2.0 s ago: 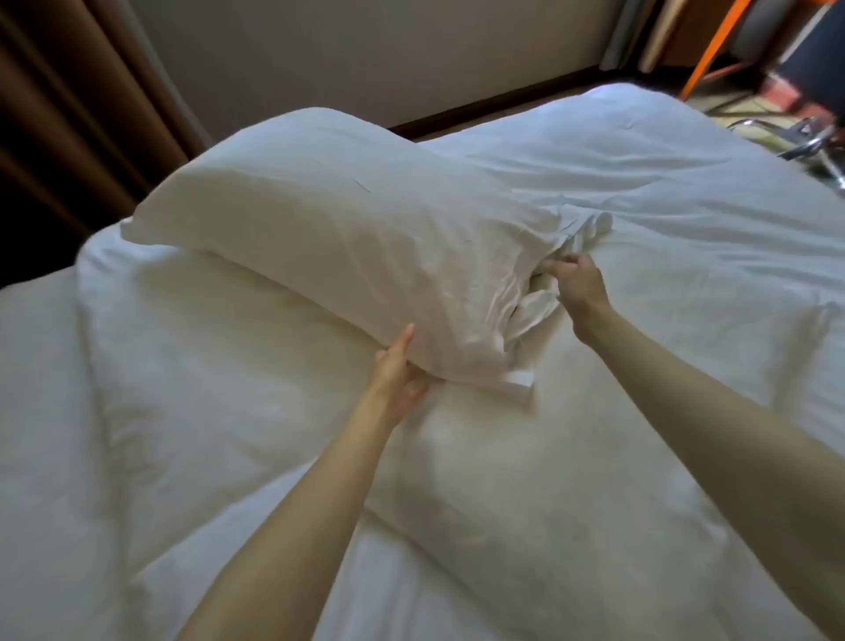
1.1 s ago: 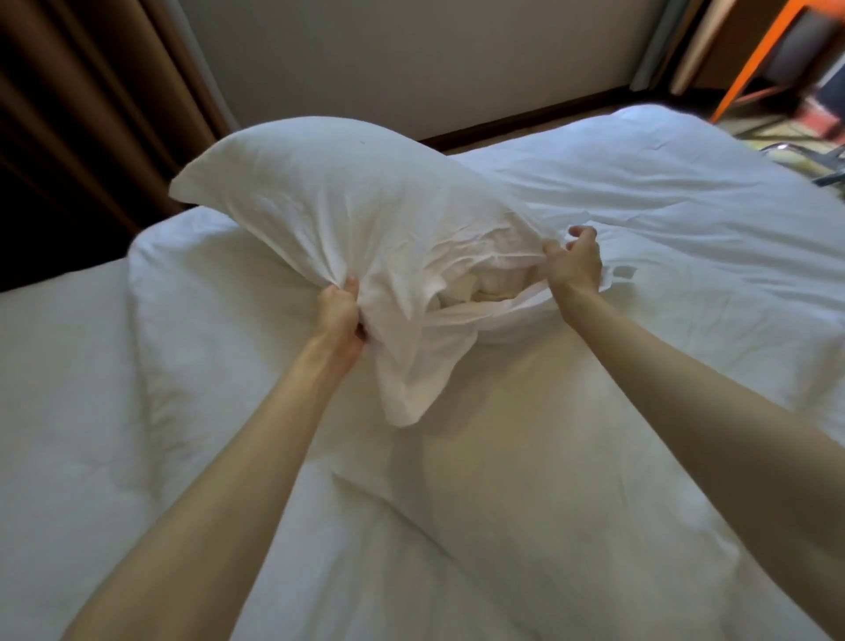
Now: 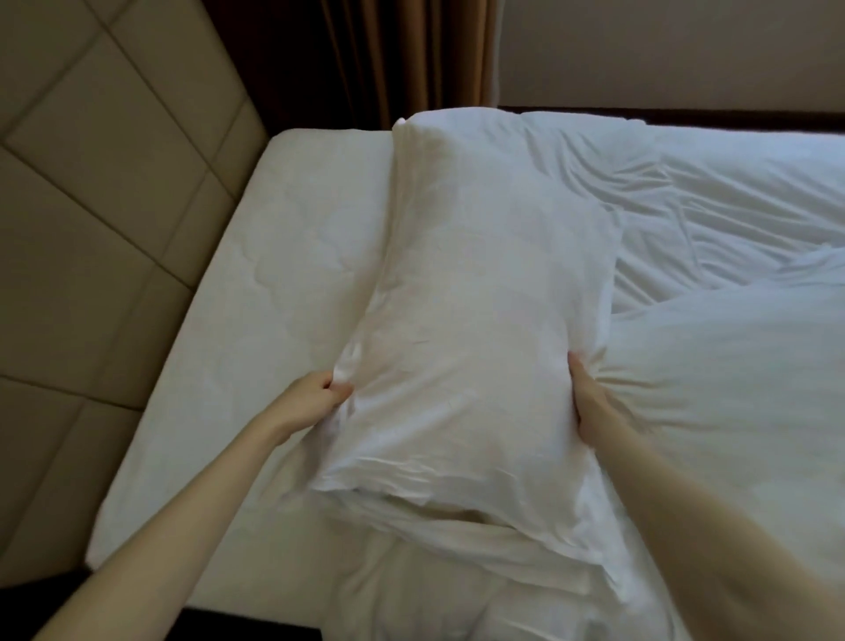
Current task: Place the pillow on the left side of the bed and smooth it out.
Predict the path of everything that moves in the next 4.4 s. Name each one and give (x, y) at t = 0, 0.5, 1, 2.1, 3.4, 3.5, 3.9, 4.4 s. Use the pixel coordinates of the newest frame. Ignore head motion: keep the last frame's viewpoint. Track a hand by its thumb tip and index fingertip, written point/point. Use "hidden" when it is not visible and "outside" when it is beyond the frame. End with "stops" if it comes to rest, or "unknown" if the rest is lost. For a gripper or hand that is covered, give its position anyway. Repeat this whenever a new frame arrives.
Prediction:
plump white pillow: (482, 324) (472, 332) (373, 304) (213, 269) (238, 278) (233, 275) (213, 229) (203, 107)
left hand: (348, 384)/(349, 400) (407, 360)/(380, 321) (295, 314)/(295, 300) (159, 276)/(147, 263) (164, 305)/(174, 328) (152, 289)/(165, 311) (97, 157)/(124, 192) outside/(97, 43)
right hand: (567, 347)/(565, 374) (539, 351)/(526, 360) (346, 330)/(355, 325) (271, 281)/(308, 289) (279, 292)/(276, 314) (282, 290)/(272, 308) (312, 263)/(283, 269) (303, 173)/(275, 168)

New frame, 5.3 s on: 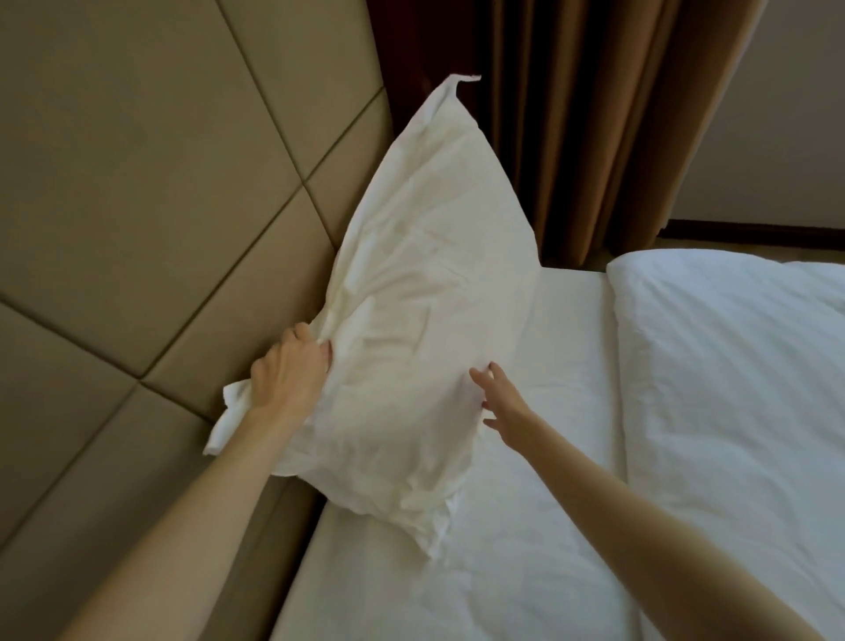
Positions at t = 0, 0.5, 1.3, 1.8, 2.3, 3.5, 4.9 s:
plump white pillow: (416, 324) (414, 312) (396, 318) (396, 316) (400, 318) (392, 333) (356, 400)
left hand: (325, 340)/(302, 349) (366, 313)/(381, 298) (424, 352)/(427, 324) (382, 326)/(388, 284) (394, 277)/(388, 222) (317, 399)/(321, 368) (250, 490)/(248, 529)
right hand: (472, 368)/(489, 364) (441, 420)/(447, 376) (522, 366)/(518, 353) (521, 358)/(519, 348) (470, 343)/(494, 336) (445, 457)/(467, 437) (488, 472)/(490, 464)

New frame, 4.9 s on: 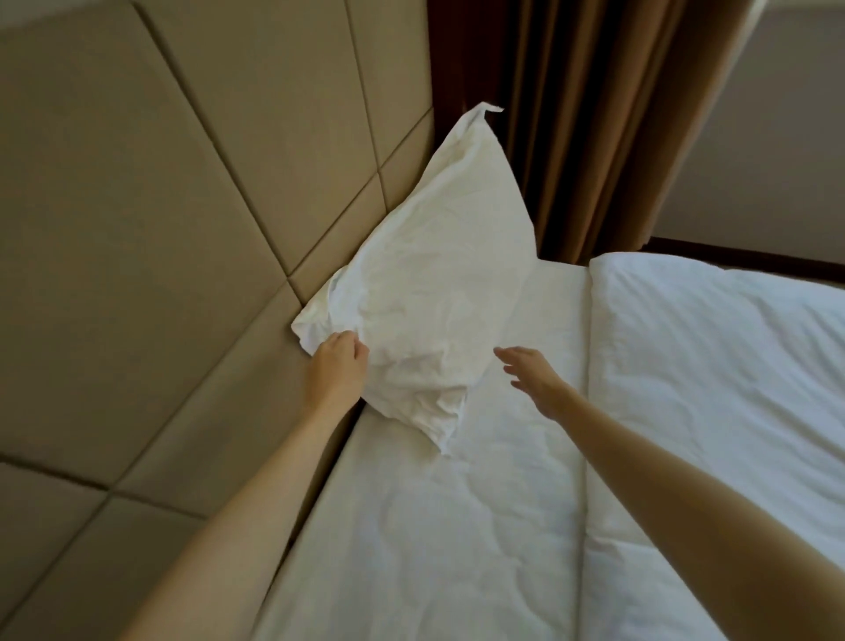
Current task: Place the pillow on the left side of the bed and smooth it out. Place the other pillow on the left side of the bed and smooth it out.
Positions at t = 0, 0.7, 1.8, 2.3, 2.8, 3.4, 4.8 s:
left hand: (353, 342)/(351, 363) (448, 471)/(466, 469) outside outside outside outside outside
right hand: (495, 353)/(495, 358) (643, 489)/(626, 472) outside outside outside outside outside

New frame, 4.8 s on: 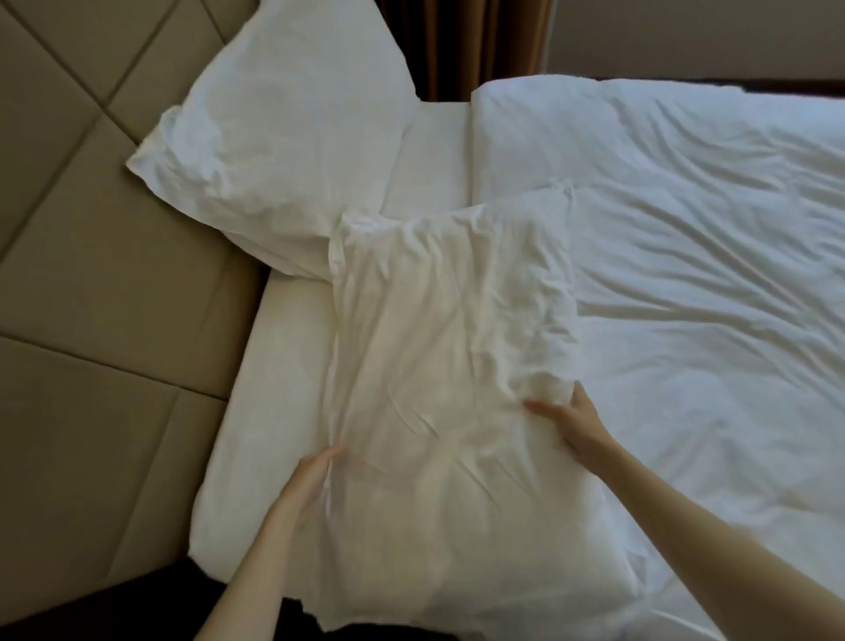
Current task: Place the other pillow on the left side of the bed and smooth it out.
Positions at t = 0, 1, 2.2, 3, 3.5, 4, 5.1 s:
flatter white pillow: (456, 416) (435, 413) (134, 444) (111, 492) (75, 456) (70, 441) (176, 336)
left hand: (341, 448)/(344, 454) (340, 320)/(347, 326) (39, 503)/(15, 520) (29, 499)/(32, 531) outside outside (183, 207)/(159, 159)
right hand: (524, 400)/(544, 381) (537, 361)/(546, 350) (262, 366)/(259, 366) (169, 274)/(159, 274) (93, 190)/(99, 188) (100, 232)/(114, 171) (288, 231)/(302, 217)

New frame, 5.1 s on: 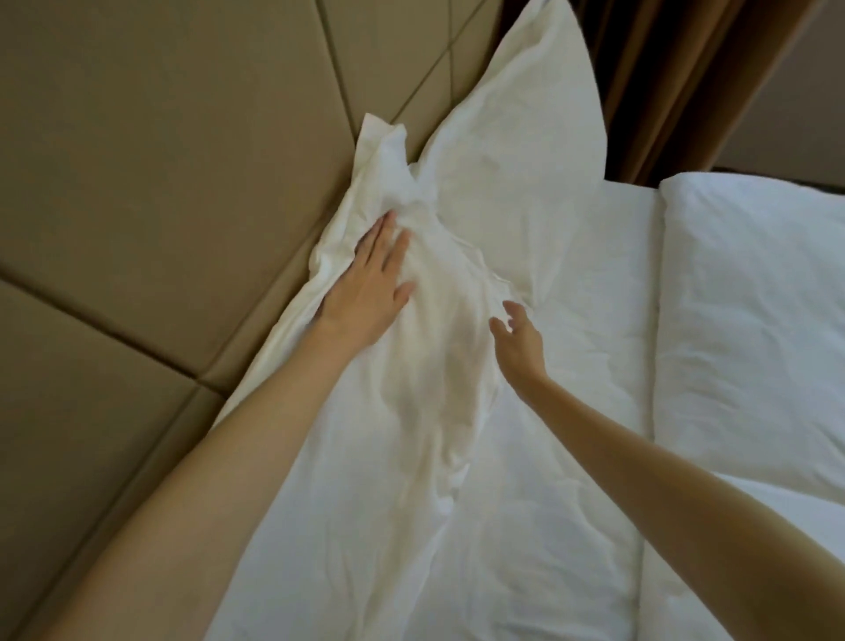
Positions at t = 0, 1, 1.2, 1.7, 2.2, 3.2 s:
flatter white pillow: (370, 423) (380, 397) (370, 418) (345, 461) (321, 476) (313, 501)
left hand: (409, 282)/(400, 228) (442, 282)/(454, 253) (413, 309)/(426, 264) (343, 443)/(359, 388) (301, 603)/(294, 530) outside/(359, 598)
right hand: (495, 321)/(505, 304) (454, 343)/(469, 314) (500, 390)/(496, 349) (461, 438)/(474, 407) (387, 605)/(407, 544) (508, 563)/(507, 542)

